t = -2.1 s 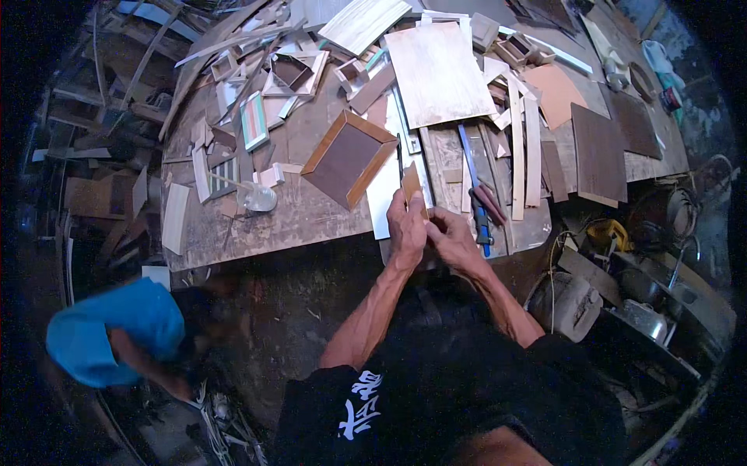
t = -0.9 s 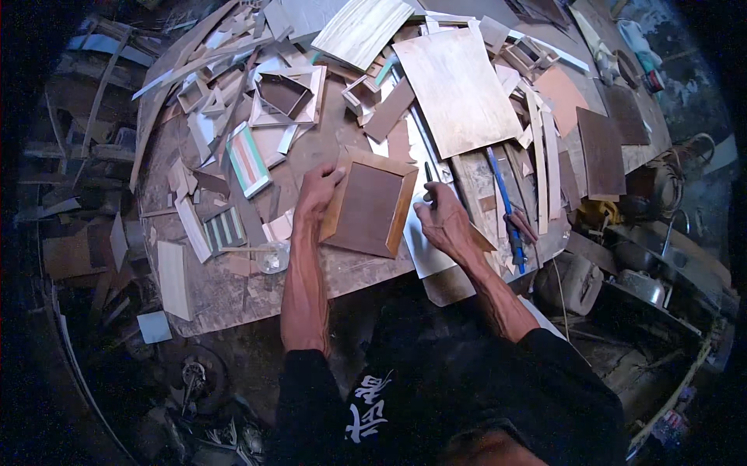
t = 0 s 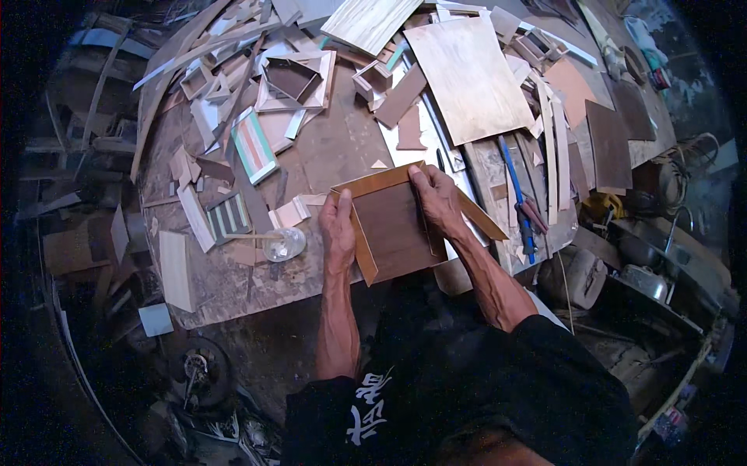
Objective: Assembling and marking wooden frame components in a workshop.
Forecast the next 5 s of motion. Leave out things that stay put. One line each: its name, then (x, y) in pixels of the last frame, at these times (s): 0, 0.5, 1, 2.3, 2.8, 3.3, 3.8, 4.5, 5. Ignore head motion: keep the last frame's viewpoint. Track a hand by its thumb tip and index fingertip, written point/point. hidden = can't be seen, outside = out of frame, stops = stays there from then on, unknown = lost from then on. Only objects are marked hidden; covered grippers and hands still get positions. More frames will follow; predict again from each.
dark brown panel with wooden border: (390, 226) (394, 235) (402, 235) (397, 229) (395, 231) (394, 239) (399, 241) (388, 186) (380, 196)
left hand: (344, 191)/(350, 186) (348, 196)/(358, 190) (344, 192)/(366, 187) (347, 186)/(357, 186) (345, 190)/(356, 189) (335, 202)/(352, 190) (341, 202)/(355, 195) (325, 167)/(330, 175) (317, 171)/(321, 173)
right hand: (412, 169)/(413, 185) (417, 175)/(423, 193) (429, 176)/(433, 193) (412, 163)/(417, 179) (415, 164)/(419, 187) (418, 168)/(419, 187) (419, 172)/(426, 194) (440, 228)/(434, 246) (405, 227)/(408, 238)

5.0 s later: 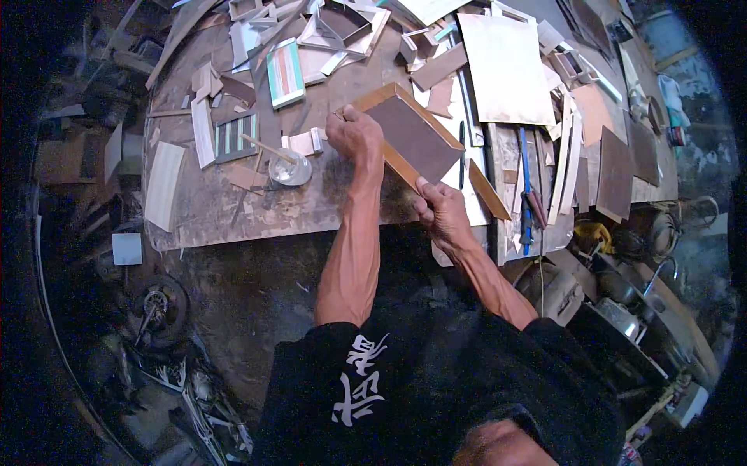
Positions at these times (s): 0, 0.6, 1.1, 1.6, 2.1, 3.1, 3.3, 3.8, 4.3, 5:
dark brown panel with wooden border: (405, 140) (403, 144) (409, 136) (432, 131) (441, 136) (425, 146) (433, 153) (434, 171) (402, 175) (402, 162)
left hand: (346, 108)/(348, 112) (350, 108)/(351, 112) (340, 122)/(343, 130) (360, 123)/(366, 120) (390, 179)/(390, 165) (412, 209)/(405, 193) (430, 217)/(416, 200) (389, 213)/(388, 205) (366, 209)/(369, 207) (381, 211)/(363, 197)
right hand: (419, 179)/(419, 192) (424, 178)/(419, 189) (421, 181)/(421, 194) (454, 181)/(447, 188) (481, 172)/(483, 158) (475, 164)/(466, 171) (471, 160)/(460, 160) (467, 159)/(464, 162) (436, 212)/(435, 214) (445, 197)/(455, 186)

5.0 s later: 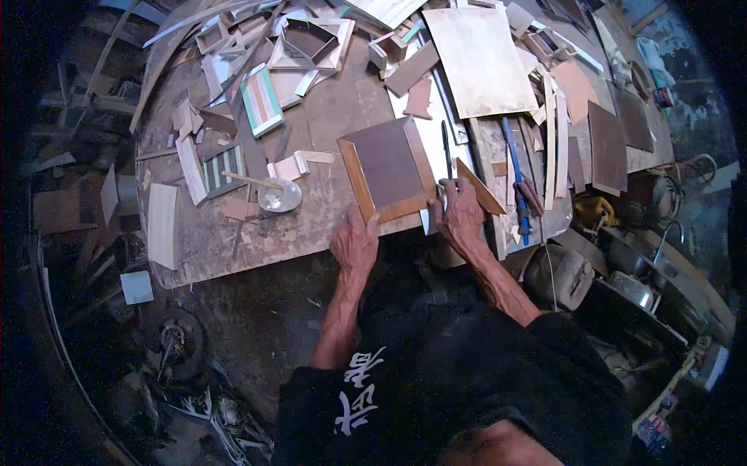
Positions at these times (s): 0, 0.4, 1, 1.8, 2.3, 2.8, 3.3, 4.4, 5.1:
left hand: (375, 222)/(356, 211) (378, 227)/(370, 212) (377, 223)/(372, 210) (375, 219)/(354, 188) (372, 219)/(354, 186) (375, 219)/(375, 206) (375, 221)/(372, 199) (421, 209)/(421, 198) (417, 208)/(421, 192)
right hand: (435, 199)/(444, 186) (429, 201)/(430, 200) (423, 198)/(424, 195) (393, 216)/(375, 206) (387, 211)/(381, 203) (435, 207)/(433, 196) (452, 204)/(447, 186) (473, 212)/(466, 198) (497, 165)/(494, 157)

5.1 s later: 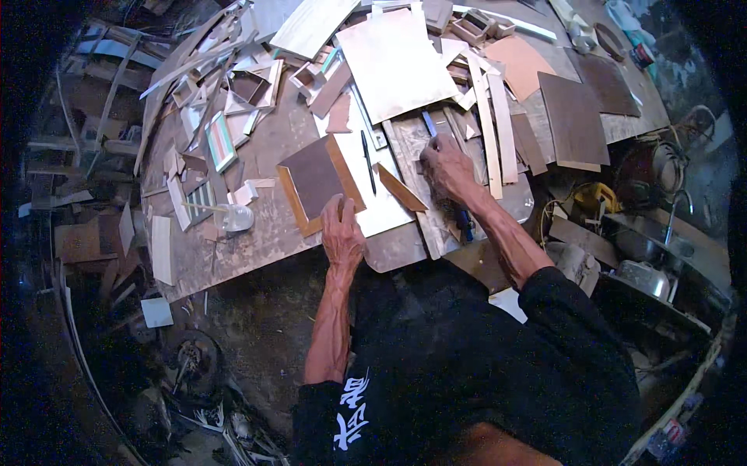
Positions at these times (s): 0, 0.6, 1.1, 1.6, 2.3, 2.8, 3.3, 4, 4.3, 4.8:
mitred brown wooden strip: (402, 190) (389, 185) (318, 208) (299, 220) (293, 221) (307, 152) (308, 154) stops
left hand: (352, 216)/(351, 200) (371, 209)/(358, 192) (296, 201)/(311, 194) (266, 210)/(284, 208) (279, 221)/(286, 218) (310, 202)/(294, 186) (318, 208)/(302, 191) (312, 211)/(299, 196) (311, 212)/(299, 196) (299, 189)/(288, 179)
right hand: (431, 161)/(428, 154) (409, 200)/(422, 199) (351, 206)/(343, 202) (328, 222)/(324, 228) (320, 220)/(321, 232) (328, 151)/(321, 144) (325, 152)/(316, 149) (312, 161)/(309, 154) stops

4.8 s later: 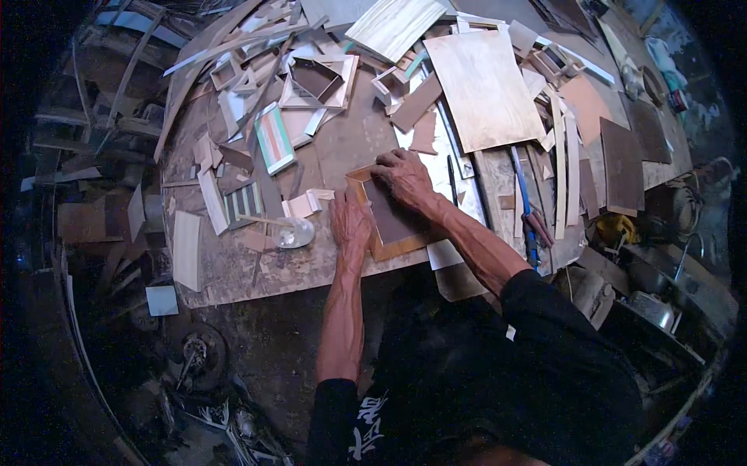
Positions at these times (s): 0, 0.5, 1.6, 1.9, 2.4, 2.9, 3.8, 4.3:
mitred brown wooden strip: (375, 171) (375, 170) (394, 164) (395, 162) (385, 168) stops
left hand: (364, 204)/(351, 192) (368, 204)/(354, 191) (385, 177)/(382, 163) (389, 176)/(386, 162) (401, 183)/(389, 166) (404, 186)/(391, 165) (402, 185)/(391, 167) (400, 198)/(393, 178)
right hand: (384, 175)/(374, 170) (390, 175)/(376, 170) (421, 208)/(420, 177) (420, 210)/(421, 178) (427, 206)/(421, 179) (431, 208)/(423, 179) (431, 208)/(424, 180) (434, 202)/(431, 179)

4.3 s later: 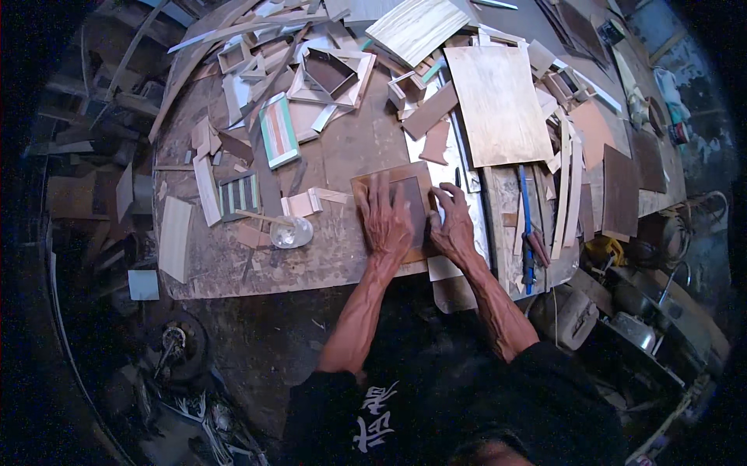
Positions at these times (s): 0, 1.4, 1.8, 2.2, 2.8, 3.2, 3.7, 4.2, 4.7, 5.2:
left hand: (403, 206)/(398, 185) (369, 213)/(364, 200) (376, 174)/(373, 161) (378, 165)/(379, 163) (381, 172)/(379, 166) (390, 185)/(389, 172) (385, 184)/(386, 174) (390, 173)/(389, 164) (394, 180)/(390, 165) (389, 181)/(390, 166)
right hand: (436, 214)/(436, 190) (442, 223)/(446, 227) (465, 232)/(470, 238) (437, 278)/(434, 285) (423, 271)/(415, 269) (424, 273)/(416, 269) (423, 271)/(416, 269) (423, 270)/(415, 269) (428, 260)/(426, 256) (428, 260)/(426, 255)

